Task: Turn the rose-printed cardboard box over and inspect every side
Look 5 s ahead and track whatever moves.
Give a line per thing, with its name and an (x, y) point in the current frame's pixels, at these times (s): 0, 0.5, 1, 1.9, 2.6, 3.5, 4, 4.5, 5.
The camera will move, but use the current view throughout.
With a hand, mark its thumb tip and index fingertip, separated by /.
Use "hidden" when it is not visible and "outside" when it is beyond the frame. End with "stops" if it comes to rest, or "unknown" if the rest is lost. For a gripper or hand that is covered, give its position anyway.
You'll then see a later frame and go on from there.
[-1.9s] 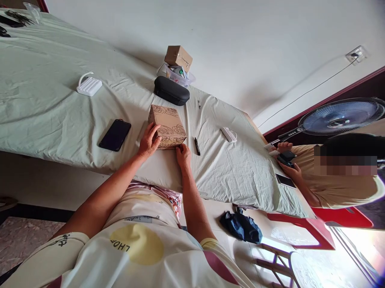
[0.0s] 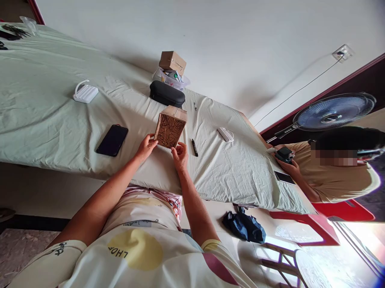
rose-printed cardboard box: (171, 127) (166, 128) (170, 129) (172, 131) (171, 129) (162, 133) (164, 132) (165, 132) (171, 128)
left hand: (158, 140)/(156, 135) (164, 146)/(151, 128) (168, 153)/(148, 126) (164, 148)/(152, 124) (146, 133)/(151, 126) (154, 137)/(147, 124) (162, 143)/(160, 134) (160, 141)/(156, 131) (158, 138)/(155, 132)
right hand: (170, 147)/(176, 144) (166, 149)/(170, 147) (162, 152)/(166, 153) (174, 147)/(177, 146) (189, 145)/(190, 142) (174, 150)/(169, 142) (174, 148)/(175, 136) (188, 144)/(186, 144) (175, 145)/(176, 141)

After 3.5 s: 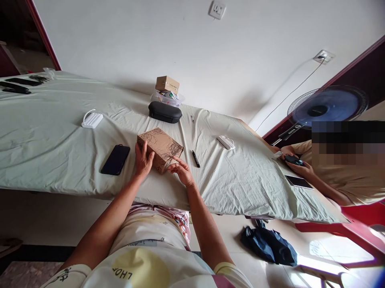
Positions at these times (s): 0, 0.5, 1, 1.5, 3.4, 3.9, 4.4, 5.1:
rose-printed cardboard box: (161, 149) (163, 147) (164, 147) (170, 143) (169, 140) (172, 145) (171, 142) (167, 147)
left hand: (153, 153)/(146, 142) (162, 158)/(159, 149) (159, 157)/(156, 147) (157, 154)/(155, 148) unknown
right hand: (174, 164)/(169, 157) (173, 161)/(174, 150) (187, 157)/(186, 156) (174, 159)/(176, 155) (164, 166)/(165, 154) (170, 161)/(178, 150) (188, 157)/(185, 155) (185, 155)/(183, 159)

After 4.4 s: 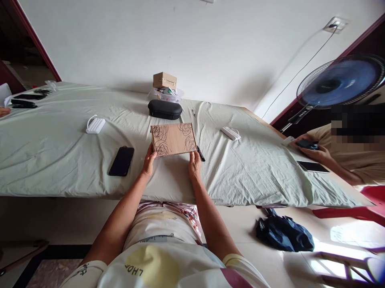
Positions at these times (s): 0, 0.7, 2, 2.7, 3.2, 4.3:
rose-printed cardboard box: (173, 139) (170, 145) (168, 144) (172, 142) (171, 142) (165, 143)
left hand: (154, 150)/(155, 141) (158, 150)/(156, 141) (157, 150)/(151, 142) (152, 149)/(149, 145) (153, 155)/(153, 154) (160, 152)/(151, 142)

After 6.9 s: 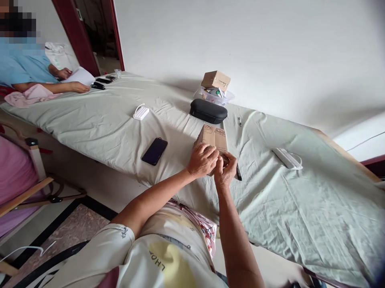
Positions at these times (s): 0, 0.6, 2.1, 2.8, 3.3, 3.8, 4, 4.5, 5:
left hand: (217, 158)/(220, 152) (212, 156)/(215, 150) (194, 152)/(198, 147) (198, 157)/(200, 152) (197, 157)/(202, 153) (198, 156)/(202, 152) (197, 156)/(202, 151) (199, 157)/(197, 145) (201, 158)/(199, 148)
right hand: (220, 157)/(223, 154) (213, 163)/(216, 155) (229, 163)/(230, 158) (220, 166)/(225, 159) (218, 165)/(222, 161) (218, 164)/(223, 161) (219, 165)/(223, 160) (219, 164)/(226, 157) unknown

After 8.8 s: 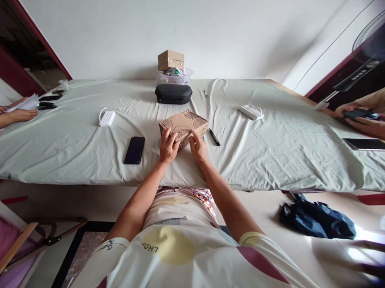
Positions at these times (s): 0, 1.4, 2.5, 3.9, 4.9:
left hand: (178, 141)/(177, 134) (163, 136)/(161, 131) (167, 140)/(165, 136) (164, 140)/(163, 139) (164, 141)/(164, 140)
right hand: (190, 138)/(190, 131) (209, 133)/(210, 128) (196, 142)/(199, 139) stops

